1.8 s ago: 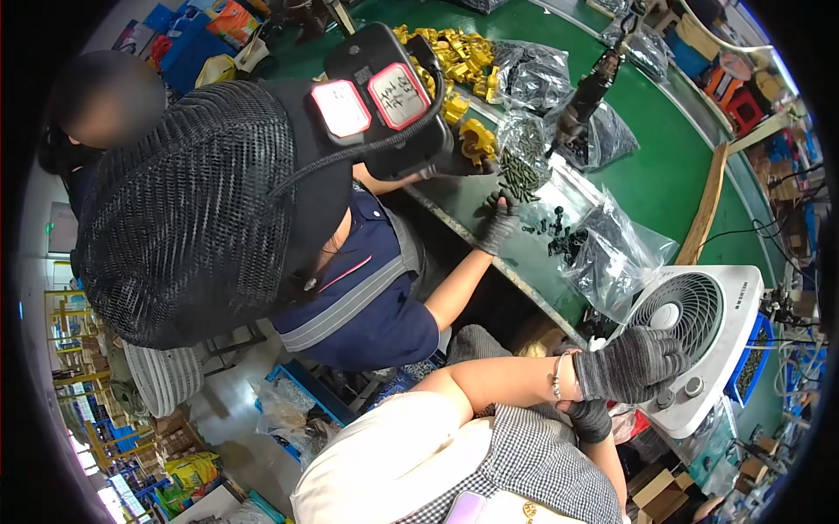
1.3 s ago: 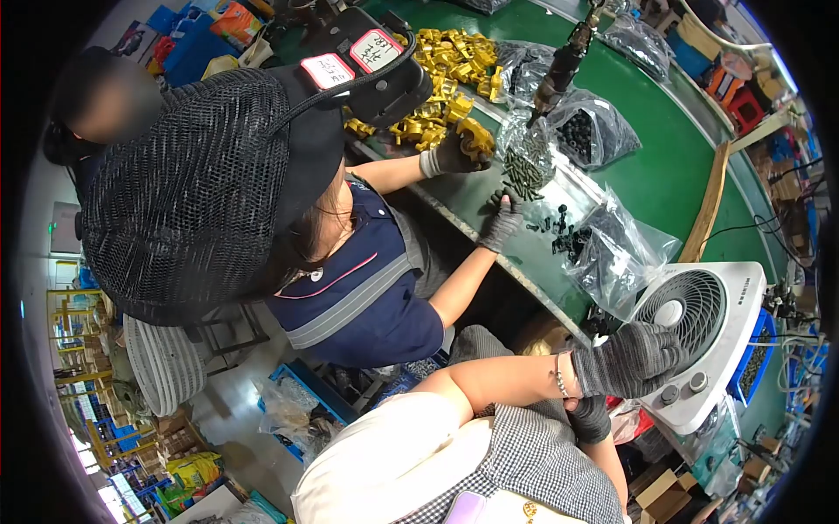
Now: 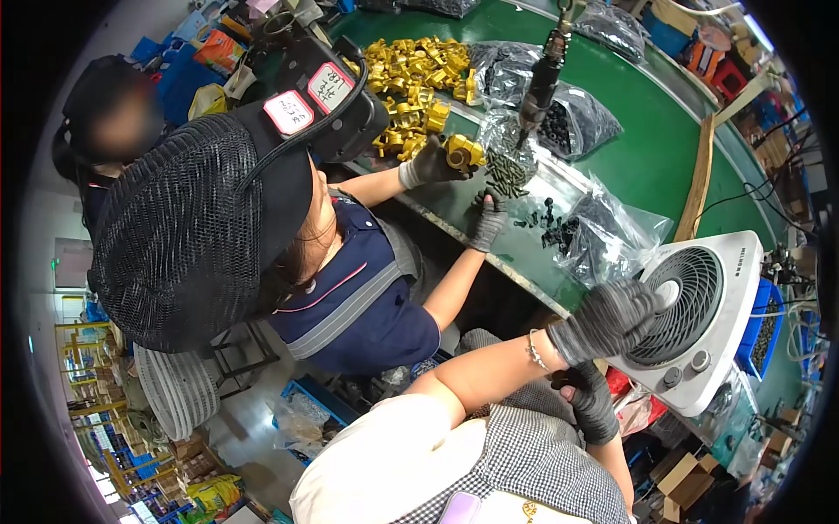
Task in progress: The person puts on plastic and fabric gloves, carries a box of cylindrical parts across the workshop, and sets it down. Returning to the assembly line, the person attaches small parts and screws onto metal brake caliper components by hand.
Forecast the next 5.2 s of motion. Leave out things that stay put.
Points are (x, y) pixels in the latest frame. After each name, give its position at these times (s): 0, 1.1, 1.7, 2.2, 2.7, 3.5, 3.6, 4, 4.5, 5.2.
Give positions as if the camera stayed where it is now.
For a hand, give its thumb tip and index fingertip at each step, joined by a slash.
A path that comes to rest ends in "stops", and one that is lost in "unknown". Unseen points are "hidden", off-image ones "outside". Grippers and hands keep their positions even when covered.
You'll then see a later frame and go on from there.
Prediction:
gold brake caliper: hidden hidden (628, 338) (652, 377) (652, 390) (649, 384) (650, 387) (647, 390) (643, 370) (546, 259)
left hand: (648, 320)/(657, 302) (472, 113)/(464, 107) (630, 347)/(652, 302) (622, 388)/(653, 341) (622, 397)/(658, 355) (621, 394)/(650, 345) (618, 398)/(651, 349) (615, 405)/(650, 360) (619, 379)/(638, 337) (537, 250)/(540, 258)
right hand: (563, 393)/(564, 356) (589, 338)/(584, 333) (633, 361)/(621, 316) (645, 410)/(649, 351) (639, 422)/(649, 359) (631, 426)/(658, 361) (635, 427)/(660, 356) (637, 418)/(655, 345) (632, 405)/(638, 350) (612, 430)/(609, 418)

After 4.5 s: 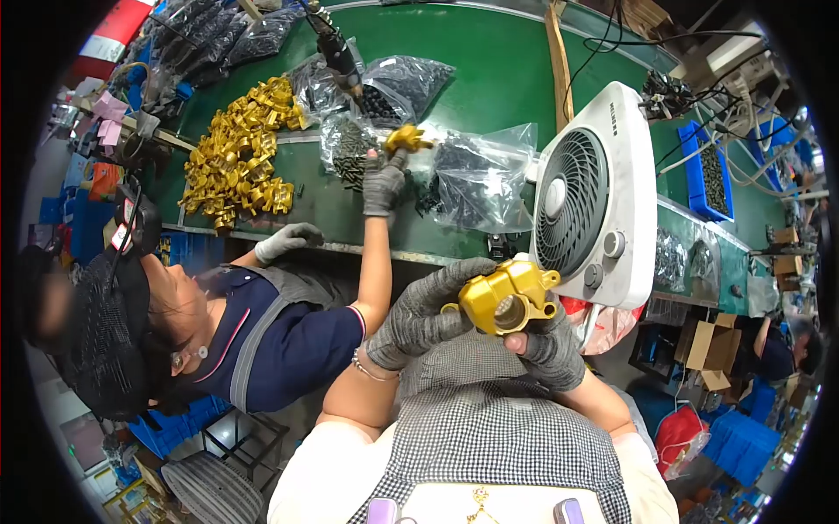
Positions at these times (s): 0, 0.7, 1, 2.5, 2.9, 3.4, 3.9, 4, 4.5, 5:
gold brake caliper: (507, 296) (427, 226) (414, 216) hidden hidden hidden hidden hidden hidden hidden
cardboard box of metal cylinders: (709, 348) (709, 348) (709, 348) (709, 348) (709, 348) (712, 345) (703, 343) (701, 343) (723, 366) (731, 444)
left hand: (467, 321)/(485, 265) (411, 224)/(421, 229) (404, 216)/(412, 215) (706, 352)/(706, 352) (709, 327)/(707, 326) (713, 331)/(706, 330) (700, 327)/(693, 323) (688, 324)/(683, 319) (719, 350)/(718, 346) (748, 426)/(750, 426)
right hand: (508, 340)/(502, 276) (552, 360)/(545, 349) (572, 396)/(566, 381) (611, 434)/(605, 433) (694, 410)/(692, 411) (717, 376)/(715, 374) (725, 375)/(720, 373) (728, 374)/(724, 374) (739, 395)/(735, 395) (718, 492)/(719, 486)

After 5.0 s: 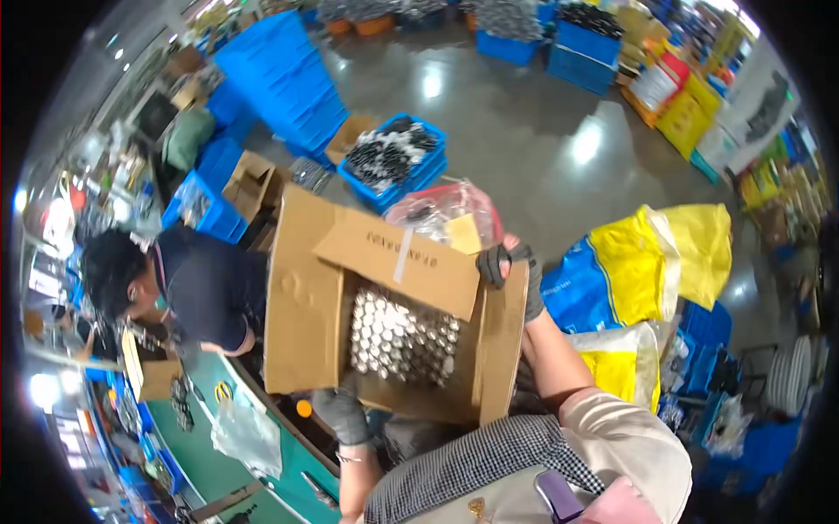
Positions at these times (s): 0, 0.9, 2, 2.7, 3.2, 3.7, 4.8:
cardboard box of metal cylinders: (400, 321) (615, 128) (649, 49) (668, 43) (662, 37) (644, 32) (627, 36)
left hand: (352, 376)/(340, 364) (578, 111)/(573, 109) (632, 37)/(631, 37) (655, 34)/(654, 34) (651, 30)/(650, 31) (635, 27)/(634, 27) (620, 34)/(619, 35)
right hand: (510, 237)/(509, 271) (682, 138)/(676, 138) (680, 62)/(676, 60) (692, 54)/(689, 52) (684, 46)/(682, 45) (664, 39)/(663, 39) (643, 39)/(643, 39)

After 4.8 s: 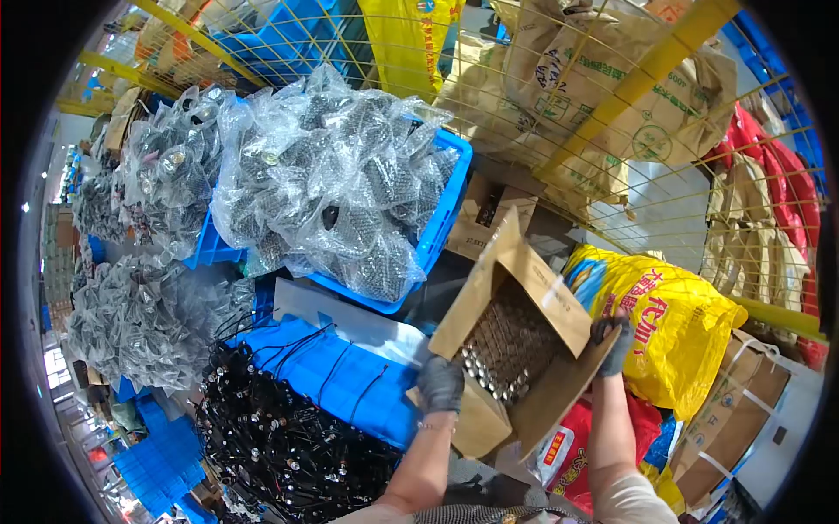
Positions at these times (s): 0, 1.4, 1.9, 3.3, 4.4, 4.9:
cardboard box of metal cylinders: (511, 343) (494, 269) (494, 269) hidden hidden hidden
left hand: (462, 358)/(451, 366) outside outside outside outside outside
right hand: (623, 310)/(615, 328) (512, 517)/(511, 514) outside outside outside outside

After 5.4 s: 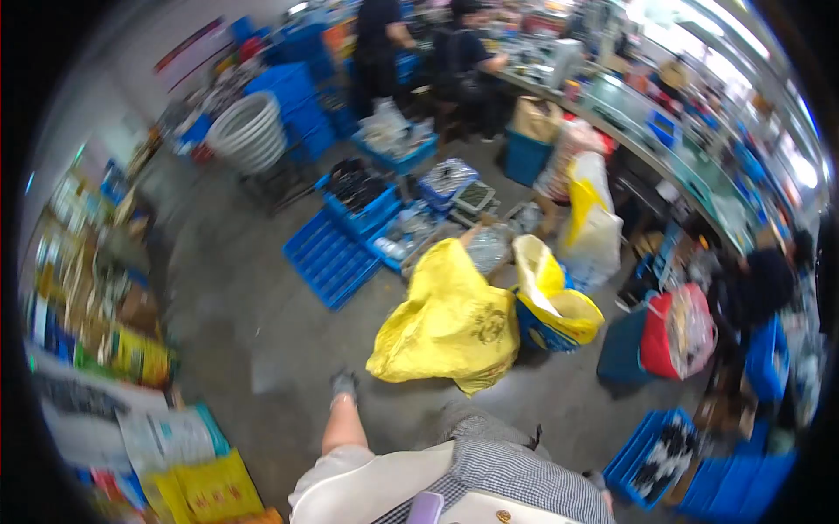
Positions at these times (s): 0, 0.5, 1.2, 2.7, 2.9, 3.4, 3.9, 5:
left hand: (354, 370)/(357, 372) (444, 386)/(440, 384) (592, 365)/(590, 360) (612, 311)/(606, 306) (627, 327)/(620, 323) (676, 345)/(671, 342) (645, 318)/(642, 314) (595, 244)/(586, 242)
right hand: (576, 478)/(578, 477) (557, 498)/(556, 497) (618, 481)/(615, 483) (669, 413)/(665, 416) (673, 426)/(668, 430) (687, 443)/(682, 447) (684, 415)/(680, 420) (675, 276)/(672, 279)

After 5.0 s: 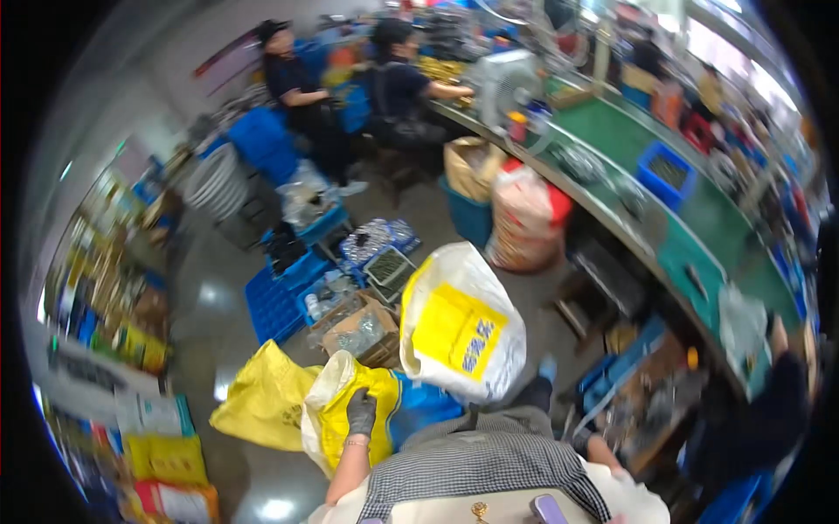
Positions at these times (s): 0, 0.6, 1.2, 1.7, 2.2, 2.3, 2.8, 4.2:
large clear bag of metal parts: hidden (581, 164) (581, 164) (581, 164) (583, 164) (580, 168) (564, 145) (563, 144)
small clear bag of dark parts: hidden (628, 195) (628, 195) (624, 152) (604, 76) stops
blue bin of dark pins: (666, 174) (666, 174) (666, 174) (666, 174) (666, 174) (666, 174) (666, 174) (675, 147)
left hand: (372, 397)/(367, 390) (532, 197)/(529, 186) (548, 154)/(548, 147) (557, 154)/(557, 155) (578, 151)/(567, 156) (575, 155)/(568, 160) (551, 142)/(547, 143) (576, 152)/(574, 142)
right hand: (568, 442)/(566, 442) (651, 305)/(650, 308) (642, 241)/(641, 236) (628, 176)/(630, 176) (601, 170)/(600, 174) (592, 175)/(592, 179) (584, 144)/(584, 147) (674, 167)/(671, 168)

